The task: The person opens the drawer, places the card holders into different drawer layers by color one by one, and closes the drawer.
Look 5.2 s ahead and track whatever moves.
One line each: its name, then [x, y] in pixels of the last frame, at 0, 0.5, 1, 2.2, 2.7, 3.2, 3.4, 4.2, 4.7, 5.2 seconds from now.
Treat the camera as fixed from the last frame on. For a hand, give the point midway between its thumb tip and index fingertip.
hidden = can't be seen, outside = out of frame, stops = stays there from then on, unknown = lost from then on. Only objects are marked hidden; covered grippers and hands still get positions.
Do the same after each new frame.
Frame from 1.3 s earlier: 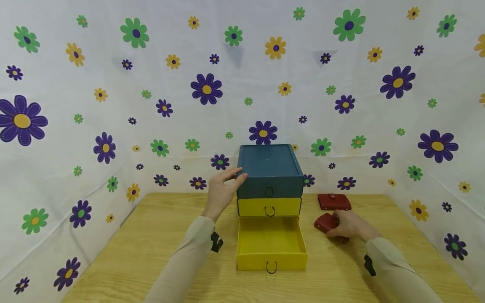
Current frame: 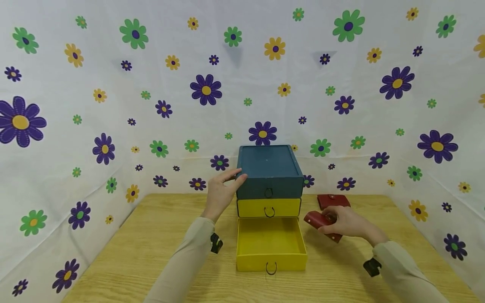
red leather card holder: [323, 226] [321, 232] [314, 235] [282, 235] [274, 234] [270, 237] [266, 240] [254, 241] stops
right hand: [307, 219] [304, 224] [298, 227] [269, 228] [262, 231] [261, 232] [261, 234] [250, 236] [258, 228] [271, 217]

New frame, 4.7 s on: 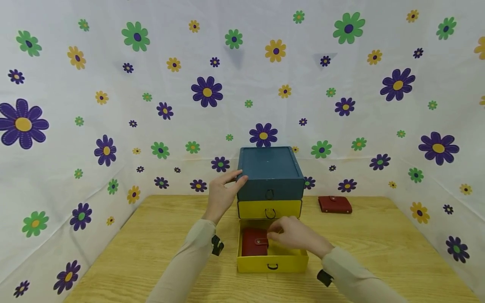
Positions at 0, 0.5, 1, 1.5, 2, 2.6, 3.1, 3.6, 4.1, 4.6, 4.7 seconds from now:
right hand: [258, 230] [272, 219] [285, 211] [297, 206] [306, 206] [324, 204] [329, 205] [328, 203] [327, 208] [325, 211] [325, 211]

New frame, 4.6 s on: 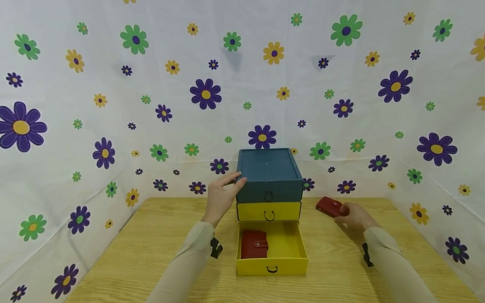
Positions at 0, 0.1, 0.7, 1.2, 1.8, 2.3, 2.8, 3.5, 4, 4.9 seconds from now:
red leather card holder: [332, 208] [331, 209] [331, 211] [331, 214] [330, 215] [330, 218] [329, 214] [325, 214] [327, 219] [306, 237]
right hand: [325, 212] [324, 213] [323, 215] [323, 217] [324, 218] [324, 220] [323, 218] [321, 217] [324, 221] [305, 236]

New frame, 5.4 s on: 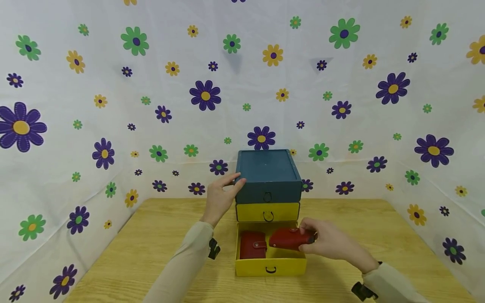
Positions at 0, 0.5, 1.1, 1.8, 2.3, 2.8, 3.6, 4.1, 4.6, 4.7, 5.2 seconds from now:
red leather card holder: [291, 239] [283, 238] [283, 239] [278, 241] stops
right hand: [290, 237] [277, 236] [269, 233] [267, 238] [269, 234] [266, 238] [260, 259] [259, 267] [264, 276] stops

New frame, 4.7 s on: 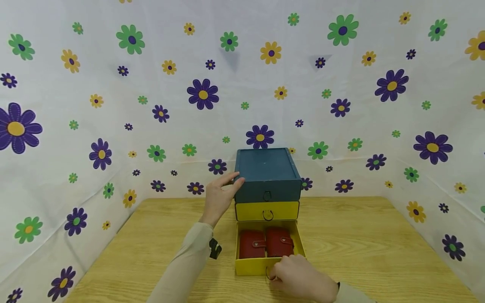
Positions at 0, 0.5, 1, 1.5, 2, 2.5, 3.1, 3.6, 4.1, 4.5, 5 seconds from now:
red leather card holder: [252, 244] [252, 244] [252, 244] [252, 242] [253, 237] [253, 233] [252, 228] hidden hidden hidden hidden
red leather card holder: [280, 242] [280, 242] [280, 242] [279, 240] [278, 236] [278, 232] [278, 227] hidden hidden hidden hidden
yellow drawer with ring handle: [270, 252] [269, 252] [269, 252] [270, 250] [269, 246] [269, 243] [268, 238] [268, 233] stops
right hand: [264, 275] [262, 275] [260, 274] [260, 268] [260, 260] [258, 252] [258, 243] [258, 235] stops

